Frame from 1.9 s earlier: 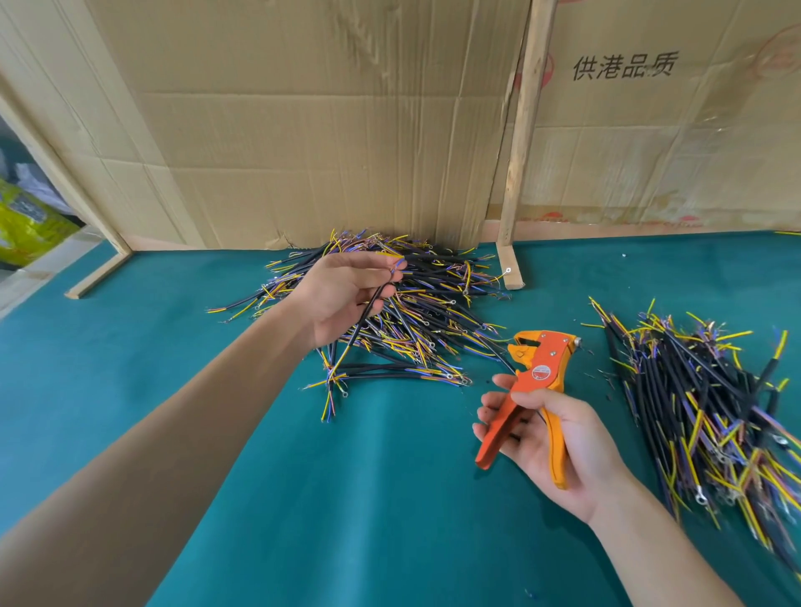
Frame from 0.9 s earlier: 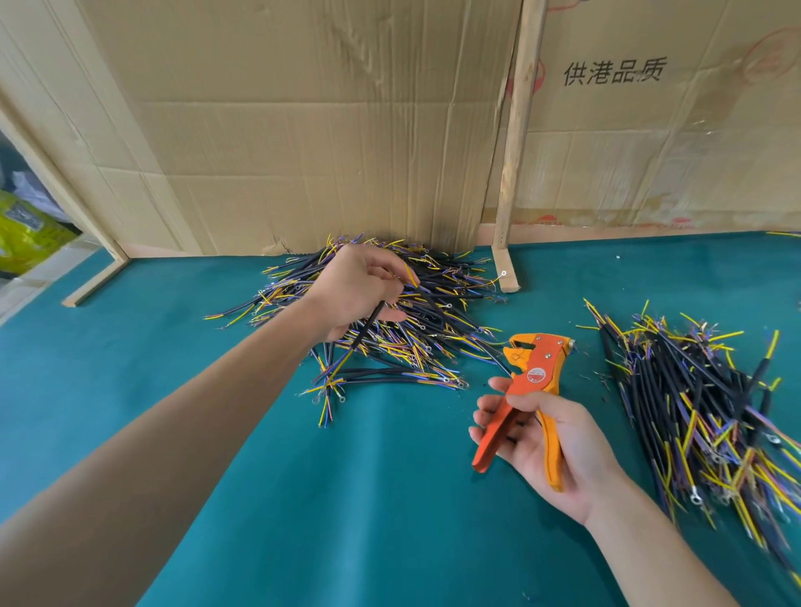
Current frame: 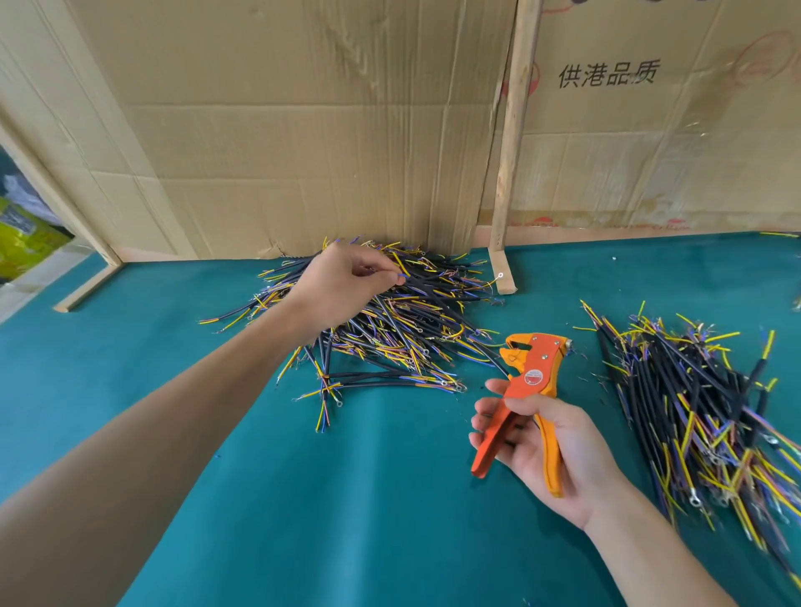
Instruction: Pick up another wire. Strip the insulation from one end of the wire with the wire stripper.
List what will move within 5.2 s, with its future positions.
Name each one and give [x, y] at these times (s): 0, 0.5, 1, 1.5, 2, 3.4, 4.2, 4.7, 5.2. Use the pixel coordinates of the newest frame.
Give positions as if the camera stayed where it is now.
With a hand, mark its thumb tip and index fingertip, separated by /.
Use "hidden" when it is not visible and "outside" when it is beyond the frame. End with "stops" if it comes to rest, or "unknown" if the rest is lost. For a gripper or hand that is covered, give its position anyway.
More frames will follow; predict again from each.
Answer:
orange wire stripper: [529, 392] [529, 392] [528, 394] [515, 398] [525, 396] [518, 434] [523, 427] [507, 432] [505, 436]
black sleeved wire with colored leads: [338, 314] [321, 306] [416, 425] [419, 428] [427, 432] [414, 398] [412, 403] stops
left hand: [396, 273]/[404, 282] [339, 243]/[362, 242] [444, 402]/[454, 367] [463, 406]/[462, 405] [457, 413]/[465, 382] [436, 395]/[448, 381] stops
right hand: [501, 408]/[480, 384] [503, 408]/[481, 385] [499, 415]/[477, 389] [491, 419]/[464, 394] [504, 413]/[471, 386] [480, 450]/[461, 443] [492, 443]/[476, 425] [492, 441]/[466, 424] [477, 454]/[457, 429]

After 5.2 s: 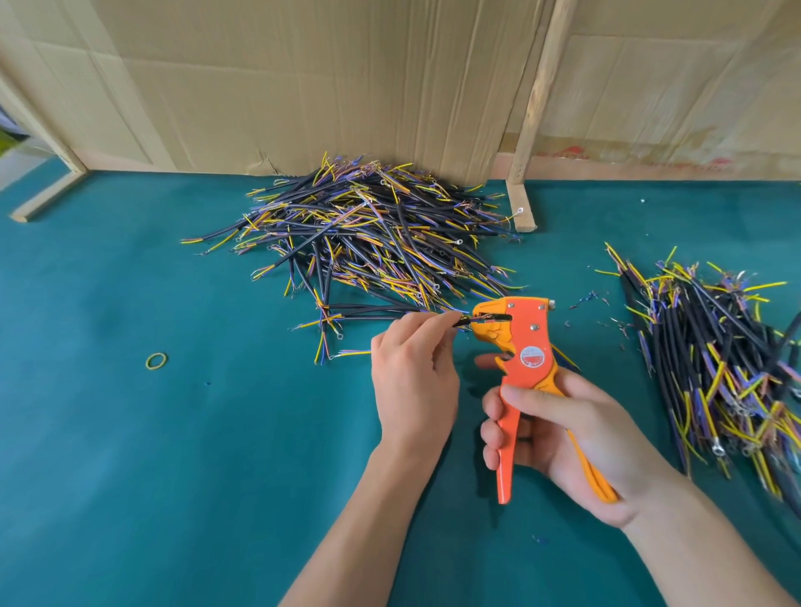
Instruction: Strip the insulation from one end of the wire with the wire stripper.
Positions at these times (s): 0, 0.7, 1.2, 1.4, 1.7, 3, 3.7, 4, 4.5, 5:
orange wire stripper: [529, 375] [533, 377] [535, 377] [536, 378] [537, 378] [538, 379] [549, 374] [540, 373] [579, 344] [557, 355]
black sleeved wire with colored leads: [417, 338] [417, 338] [417, 338] [417, 337] [416, 338] [419, 339] [423, 348] [424, 347] [440, 365] [437, 365]
left hand: [445, 330]/[459, 317] [444, 333]/[458, 318] [445, 334]/[459, 318] [444, 334]/[459, 317] [446, 335]/[461, 318] [446, 332]/[460, 319] [450, 337]/[467, 322] [451, 331]/[465, 320] [480, 349]/[494, 331] [488, 337]/[494, 336]
right hand: [499, 392]/[473, 367] [499, 384]/[479, 382] [504, 380]/[483, 381] [503, 382]/[486, 382] [502, 383]/[486, 384] [503, 395]/[489, 394] [506, 372]/[519, 391] [499, 385]/[494, 382] [544, 366]/[516, 334] [521, 385]/[500, 341]

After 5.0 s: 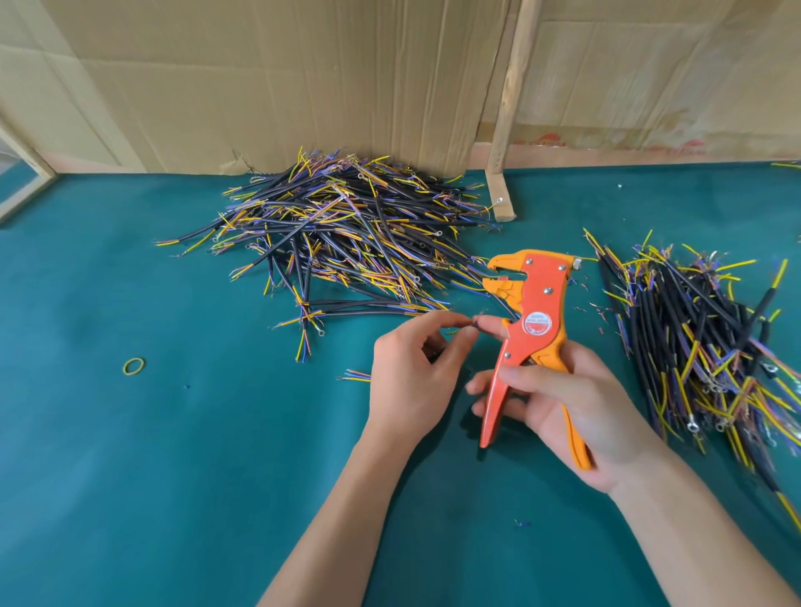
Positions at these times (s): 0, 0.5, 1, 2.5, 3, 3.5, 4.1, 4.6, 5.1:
orange wire stripper: [533, 342] [527, 346] [524, 347] [533, 370] [547, 375] [554, 378] [551, 375] [562, 353] [544, 365]
left hand: [467, 326]/[472, 326] [466, 319]/[464, 323] [462, 320]/[476, 315] [457, 322]/[459, 324] [459, 333]/[461, 337] [461, 335]/[465, 339] [458, 333]/[463, 337] [456, 326]/[460, 322] [451, 331]/[454, 310]
right hand: [498, 372]/[478, 330] [492, 376]/[476, 335] [491, 376]/[474, 337] [506, 390]/[480, 383] [522, 394]/[497, 393] [526, 391]/[503, 401] [510, 388]/[512, 397] [533, 369]/[507, 362] [521, 392]/[493, 378]

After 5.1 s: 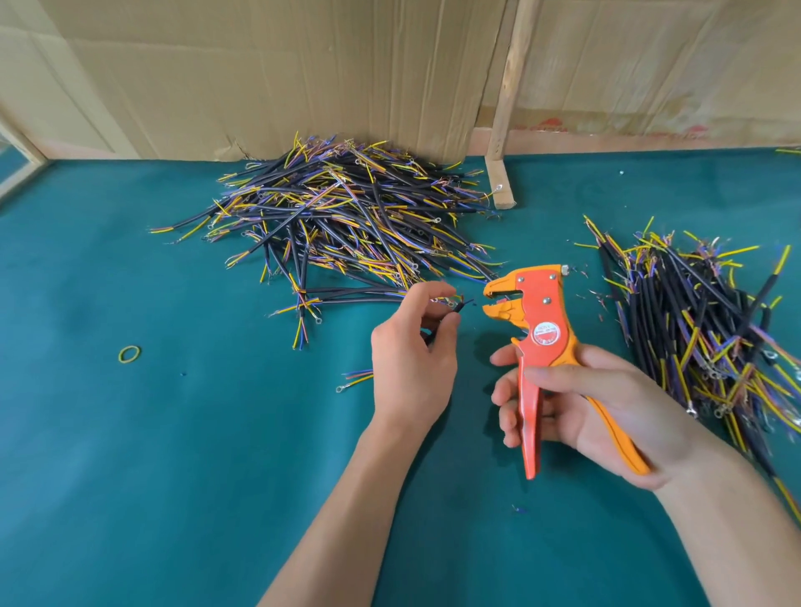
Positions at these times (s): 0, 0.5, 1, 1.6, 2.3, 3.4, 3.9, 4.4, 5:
orange wire stripper: [543, 352] [527, 350] [524, 347] [525, 350] [525, 352] [528, 350] [533, 349] [541, 345] [527, 350]
left hand: [450, 318]/[453, 297] [450, 317]/[456, 300] [446, 323]/[455, 318] [444, 323]/[454, 319] [444, 321]/[453, 316] [443, 311]/[451, 313] stops
right hand: [519, 379]/[491, 364] [507, 378]/[481, 362] [498, 374]/[477, 364] [486, 366]/[489, 372] [482, 366]/[495, 377] [499, 376]/[473, 363] [497, 364]/[489, 365] [497, 348]/[519, 369] [496, 386]/[486, 373]

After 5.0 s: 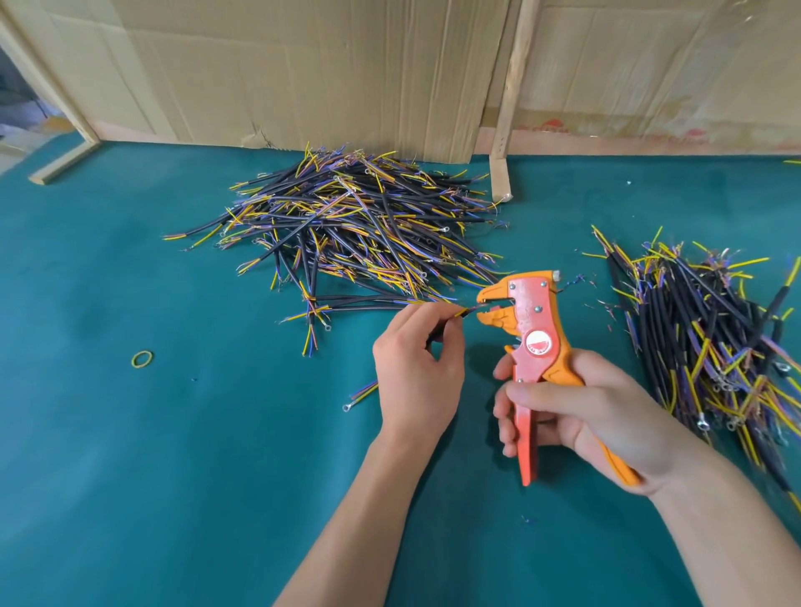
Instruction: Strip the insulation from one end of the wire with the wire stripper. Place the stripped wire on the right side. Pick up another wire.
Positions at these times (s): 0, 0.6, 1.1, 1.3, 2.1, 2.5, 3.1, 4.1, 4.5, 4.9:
orange wire stripper: [537, 359] [537, 357] [571, 331] [577, 334] [577, 329] [572, 328] [588, 321] stops
black sleeved wire with colored leads: [418, 349] [417, 350] [406, 356] [477, 295] [697, 297] stops
black sleeved wire with colored leads: hidden hidden hidden hidden hidden [446, 243] [474, 305] [453, 342] stops
left hand: [445, 324]/[461, 317] [444, 323]/[458, 319] [437, 318]/[453, 311] [494, 280]/[513, 256] [390, 219]/[375, 250] [444, 222]/[437, 230] [451, 295]/[425, 307] [492, 313]/[500, 312] [498, 326]/[504, 318] [499, 321]/[504, 315]
right hand: [506, 395]/[495, 382] [492, 369]/[518, 383] [534, 344]/[515, 339] [548, 339]/[517, 332] [553, 335]/[523, 316] [549, 345]/[510, 326] [560, 332]/[521, 314] [563, 335]/[521, 302] [564, 333]/[515, 305] [560, 334]/[515, 308]

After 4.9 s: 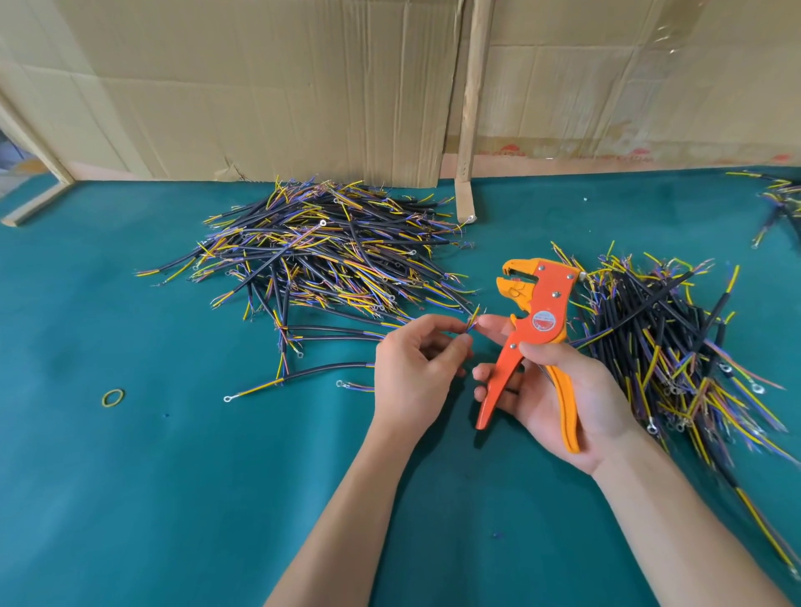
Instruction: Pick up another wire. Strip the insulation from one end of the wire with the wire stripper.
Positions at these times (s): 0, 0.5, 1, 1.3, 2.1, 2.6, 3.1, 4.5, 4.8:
orange wire stripper: [539, 338] [525, 349] [522, 357] [514, 364] [540, 373] [539, 362] [522, 378] [529, 369] [530, 366]
black sleeved wire with colored leads: [418, 364] [404, 367] stops
left hand: [463, 340]/[466, 333] [445, 327]/[447, 322] [447, 325]/[445, 313] [444, 325]/[434, 322] [456, 342]/[461, 337] [448, 340]/[457, 334] [439, 339]/[452, 337] [439, 329]/[448, 328] [452, 338]/[457, 346]
right hand: [513, 350]/[475, 327] [504, 365]/[468, 342] [500, 373]/[466, 354] [493, 384]/[458, 364] [515, 388]/[484, 373] [532, 391]/[496, 348] [497, 386]/[475, 372] [499, 394]/[480, 379] [496, 393]/[477, 370]

